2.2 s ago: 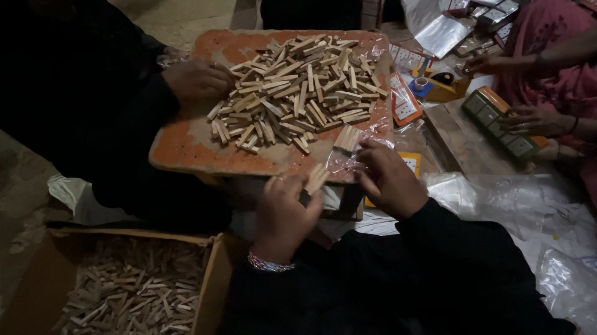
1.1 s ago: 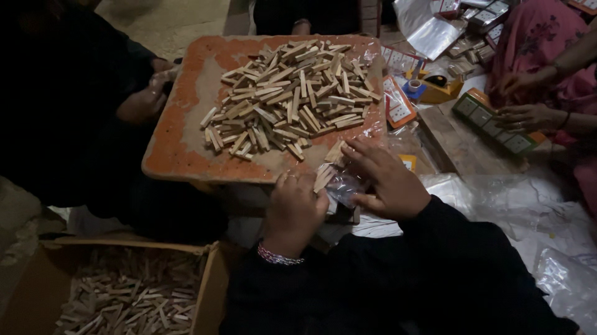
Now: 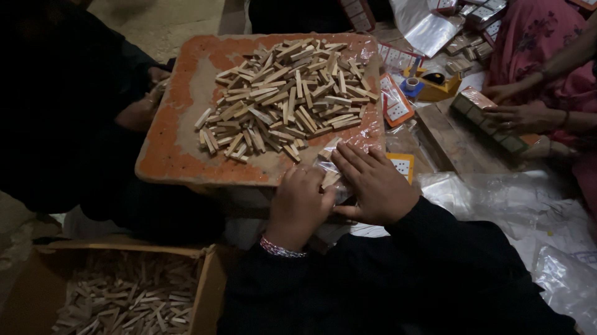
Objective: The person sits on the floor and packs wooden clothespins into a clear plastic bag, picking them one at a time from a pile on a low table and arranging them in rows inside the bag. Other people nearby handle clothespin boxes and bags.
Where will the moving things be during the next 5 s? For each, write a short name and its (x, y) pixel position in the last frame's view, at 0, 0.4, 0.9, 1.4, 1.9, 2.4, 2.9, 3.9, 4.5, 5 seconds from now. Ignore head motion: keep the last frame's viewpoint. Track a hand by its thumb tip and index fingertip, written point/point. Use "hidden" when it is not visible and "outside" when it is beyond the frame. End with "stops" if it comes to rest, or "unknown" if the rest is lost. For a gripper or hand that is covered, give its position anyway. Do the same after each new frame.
left hand: (331, 189)/(321, 176) (341, 179)/(332, 176) (335, 178)/(330, 172) (337, 186)/(333, 173) (341, 189)/(337, 178) (342, 189)/(336, 179) (231, 145)/(233, 140) (278, 171)/(272, 168) (228, 129)/(232, 110) (229, 138)/(225, 132)
right hand: (333, 211)/(337, 151) (332, 209)/(335, 153) (333, 211)/(336, 151) (329, 210)/(334, 150) (333, 205)/(335, 150) (335, 202)/(336, 149) (330, 202)/(336, 149) stops

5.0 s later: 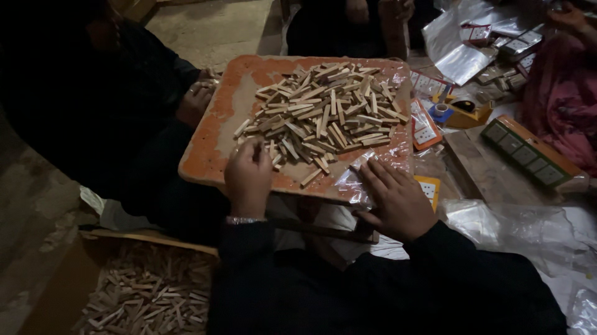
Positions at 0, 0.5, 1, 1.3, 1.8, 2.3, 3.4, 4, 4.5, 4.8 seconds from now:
bunch of wooden clothespins: hidden (307, 177) (309, 173) (309, 173) (308, 174) (308, 173) (350, 202) (361, 203) (364, 197) hidden
left hand: (264, 147)/(261, 142) (295, 179)/(291, 182) (304, 174)/(302, 176) (309, 181)/(303, 180) (304, 183)/(299, 174) (302, 183)/(298, 172) (343, 214)/(339, 203) (354, 210)/(350, 200) (365, 201)/(359, 189) (371, 197)/(364, 187)

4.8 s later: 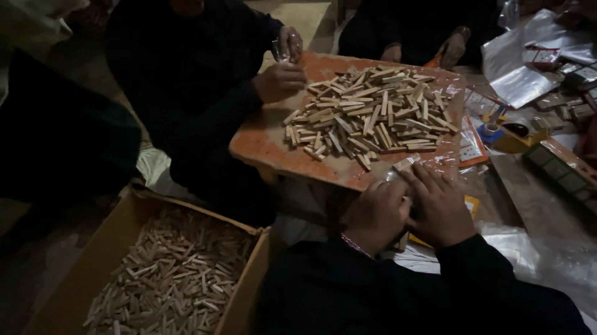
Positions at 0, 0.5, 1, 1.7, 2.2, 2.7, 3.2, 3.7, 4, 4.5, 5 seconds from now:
left hand: (409, 202)/(402, 190) (407, 201)/(401, 195) (407, 204)/(402, 196) (397, 209)/(398, 195) (405, 213)/(400, 201) (401, 218)/(400, 207) (403, 219)/(402, 210) (401, 217)/(403, 210) (405, 220)/(406, 213) (404, 223)/(404, 215) (408, 225)/(412, 213)
right hand: (399, 212)/(402, 169) (398, 212)/(403, 170) (399, 212)/(402, 171) (393, 218)/(407, 168) (405, 221)/(422, 174) (400, 224)/(412, 176) (399, 224)/(411, 176) (400, 222)/(410, 175) (400, 222)/(408, 175) (403, 223)/(407, 177) (407, 224)/(408, 176)

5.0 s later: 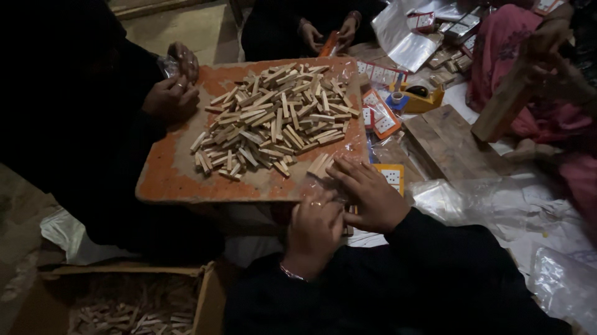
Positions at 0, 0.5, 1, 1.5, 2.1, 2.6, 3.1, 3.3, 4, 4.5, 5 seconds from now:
clear plastic bag: (322, 177) (333, 184) (335, 182) (336, 183) (334, 184) (335, 183) (330, 177) (331, 176) stops
left hand: (341, 215)/(341, 203) (313, 206)/(308, 188) (315, 201)/(312, 190) (318, 208)/(319, 193) (312, 210)/(311, 191) (312, 211)/(309, 194) (328, 203)/(319, 188) (329, 203)/(321, 189) (337, 195)/(326, 186) (345, 189)/(333, 175) (343, 182)/(331, 174)
right hand: (341, 214)/(329, 169) (353, 216)/(355, 179) (340, 230)/(353, 199) (371, 207)/(376, 193) (361, 207)/(362, 189) (355, 223)/(355, 203) (345, 212)/(349, 200) (343, 216)/(349, 195) (349, 205)/(352, 190) (351, 206)/(352, 198) (348, 208)/(351, 202)

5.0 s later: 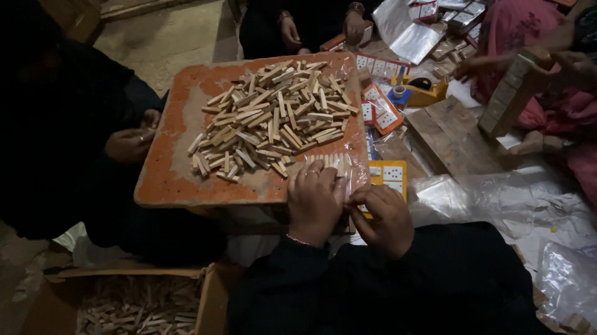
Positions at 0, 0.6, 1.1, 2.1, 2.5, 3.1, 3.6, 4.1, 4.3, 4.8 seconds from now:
clear plastic bag: (336, 176) (337, 174) (332, 174) (315, 184) (310, 182) (309, 181) (311, 188) (313, 175) stops
left hand: (344, 182)/(332, 175) (347, 183)/(331, 173) (340, 182)/(326, 176) (318, 200)/(308, 182) (275, 194)/(266, 183) (260, 169)/(256, 169) (293, 210)/(284, 202) (366, 325)/(357, 317) outside outside
right hand: (349, 209)/(353, 203) (353, 201)/(359, 197) (345, 208)/(351, 202) (330, 215)/(323, 165) (333, 214)/(323, 164) (332, 213)/(323, 164) (335, 211)/(325, 164) (348, 200)/(329, 158) (346, 199)/(329, 155) (343, 195)/(330, 153)

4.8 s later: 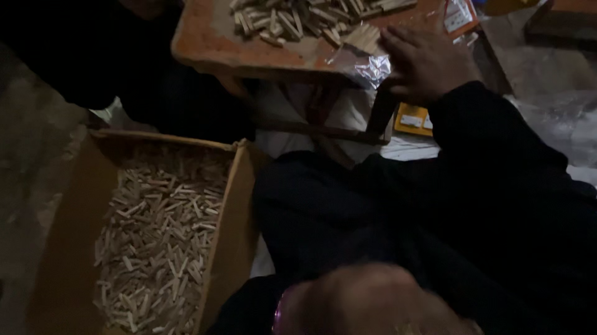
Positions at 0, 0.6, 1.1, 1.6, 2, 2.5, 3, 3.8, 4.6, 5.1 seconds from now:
clear plastic bag: (361, 56) (358, 61) (355, 64) (353, 65) (355, 67) (357, 67) (356, 67) (356, 69) (357, 60) (353, 60)
single wooden clothespin: hidden hidden hidden hidden (324, 89) (335, 90) (321, 93) (356, 84) (368, 77) (366, 80)
left hand: outside (420, 223)/(439, 204) (293, 48)/(277, 51) (281, 40)/(274, 41) (313, 94)/(310, 90) (329, 96)/(326, 92) (318, 99)/(315, 96) (348, 92)/(345, 86) (365, 83)/(361, 78) (358, 90)/(357, 82)
right hand: (389, 89)/(387, 33) (385, 93)/(384, 37) (378, 98)/(375, 45) (378, 98)/(372, 46) (379, 101)/(368, 49) (382, 100)/(372, 48) (379, 102)/(374, 47) (383, 99)/(375, 45) (382, 102)/(379, 41) (373, 101)/(386, 65)

